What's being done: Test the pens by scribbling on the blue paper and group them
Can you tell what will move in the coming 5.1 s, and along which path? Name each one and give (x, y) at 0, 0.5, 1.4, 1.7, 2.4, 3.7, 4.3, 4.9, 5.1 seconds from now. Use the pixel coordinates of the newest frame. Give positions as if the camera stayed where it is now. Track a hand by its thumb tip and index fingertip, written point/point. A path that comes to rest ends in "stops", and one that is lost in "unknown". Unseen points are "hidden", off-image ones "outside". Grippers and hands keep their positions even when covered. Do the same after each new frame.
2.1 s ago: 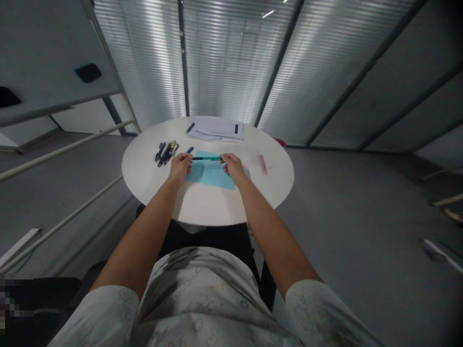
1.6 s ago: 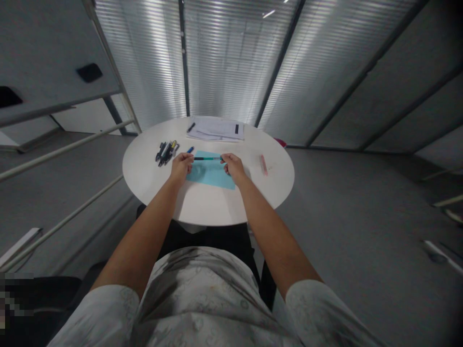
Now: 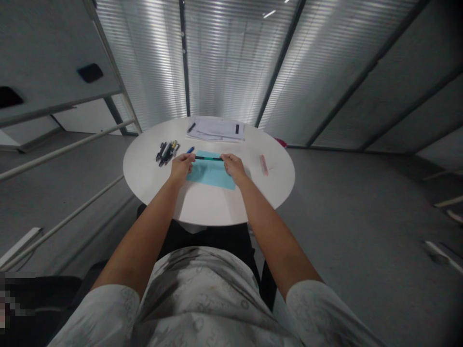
teal pen with black grip: (209, 158) (208, 158) (208, 159) (208, 160) (208, 160) (208, 160) (215, 155) (226, 152) (226, 157)
left hand: (196, 155)/(193, 159) (194, 151)/(189, 161) (194, 152)/(190, 160) (195, 152)/(190, 160) (195, 155)/(191, 160) (193, 155)/(191, 158) (188, 150)/(186, 157) stops
right hand: (220, 153)/(222, 160) (217, 154)/(220, 158) (217, 155)/(220, 161) (218, 157)/(220, 160) (219, 157)/(220, 162) (217, 163)/(219, 160) (227, 151)/(227, 154) (240, 149)/(238, 151) (236, 148)/(236, 152)

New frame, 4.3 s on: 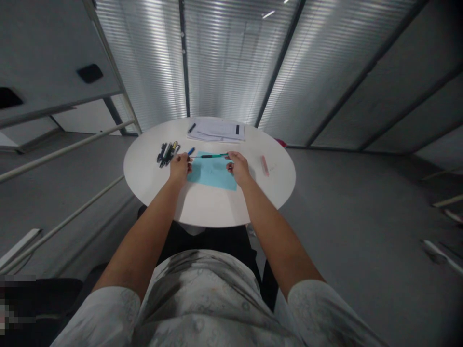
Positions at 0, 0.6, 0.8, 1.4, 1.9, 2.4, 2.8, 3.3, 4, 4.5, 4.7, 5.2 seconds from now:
teal pen with black grip: (216, 155) (227, 153) (226, 157) (225, 160) (228, 158) (224, 156) (221, 160) stops
thin pen ink refill: (197, 156) (198, 154) (198, 156) (199, 157) (199, 157) (200, 157) (202, 159) (205, 160) (205, 157) (206, 157) (214, 154) (212, 163)
left hand: (189, 151)/(186, 158) (187, 150)/(185, 157) (189, 150)/(186, 157) (190, 151)/(188, 156) (189, 151)/(188, 156) (191, 151)/(189, 157) (195, 152)/(191, 158) (196, 153)/(193, 158) (197, 156)/(193, 157) (196, 155)/(193, 157) (195, 155)/(193, 158) (206, 169)/(207, 170)
right hand: (227, 151)/(228, 154) (241, 150)/(238, 152) (237, 149)/(236, 152) (236, 148)/(234, 151) (242, 147)/(237, 150) (228, 161)/(226, 157) (228, 167)/(225, 166) (216, 164)/(213, 160) (218, 160)/(218, 161) (220, 159)/(219, 160) (224, 158)/(223, 158) (224, 165)/(221, 165)

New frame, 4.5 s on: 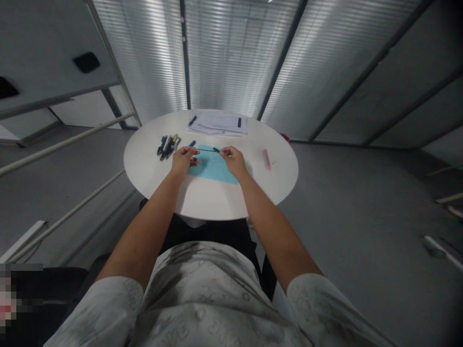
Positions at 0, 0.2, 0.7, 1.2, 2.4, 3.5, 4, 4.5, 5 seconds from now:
left hand: (197, 148)/(194, 151) (196, 149)/(194, 151) (207, 162)/(208, 163) unknown

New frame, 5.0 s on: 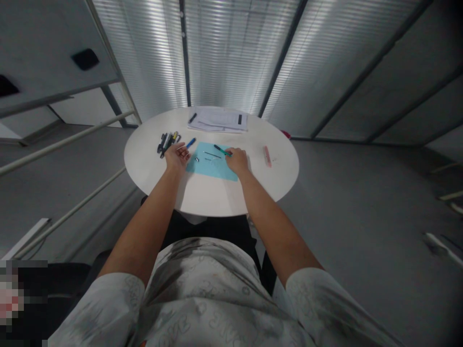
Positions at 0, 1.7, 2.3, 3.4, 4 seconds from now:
teal pen with black grip: (224, 151) (220, 154) (218, 161) (217, 150) (211, 157)
left hand: (180, 140)/(181, 144) (183, 141)/(183, 144) (184, 141)/(182, 145) (199, 152)/(199, 151) (202, 149)/(202, 153)
right hand: (228, 156)/(224, 152) (223, 157)/(217, 152) (218, 161)/(210, 156) (212, 152)/(208, 149) (203, 155)/(201, 149)

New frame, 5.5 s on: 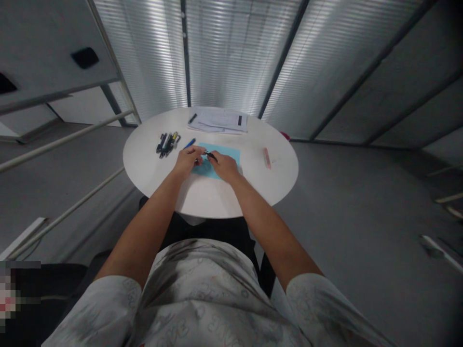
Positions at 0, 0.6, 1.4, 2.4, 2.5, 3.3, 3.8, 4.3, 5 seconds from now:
teal pen with black grip: (215, 159) (215, 159) (216, 158) (216, 158) (216, 158) (222, 153) (226, 150) (219, 157) (220, 158)
left hand: (206, 148)/(202, 152) (206, 149)/(202, 153) (207, 150)/(203, 154) (205, 153)/(203, 150) (205, 154)/(205, 152) (198, 154)/(202, 151) (207, 164)/(210, 163) stops

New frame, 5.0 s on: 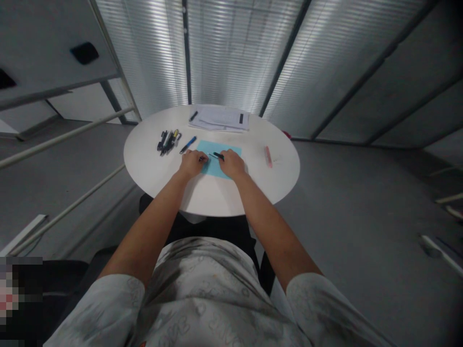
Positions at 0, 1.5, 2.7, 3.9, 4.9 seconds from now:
thin pen ink refill: (215, 158) (203, 148) (189, 141) (212, 143) (211, 147)
left hand: (206, 161)/(207, 162) (205, 152)/(205, 156) (195, 137)/(192, 145) (206, 161)/(208, 163) (195, 150)/(199, 147)
right hand: (220, 158)/(219, 158) (210, 155)/(205, 152) (208, 155)/(204, 149) (214, 146)/(212, 148) (212, 151)/(207, 146)

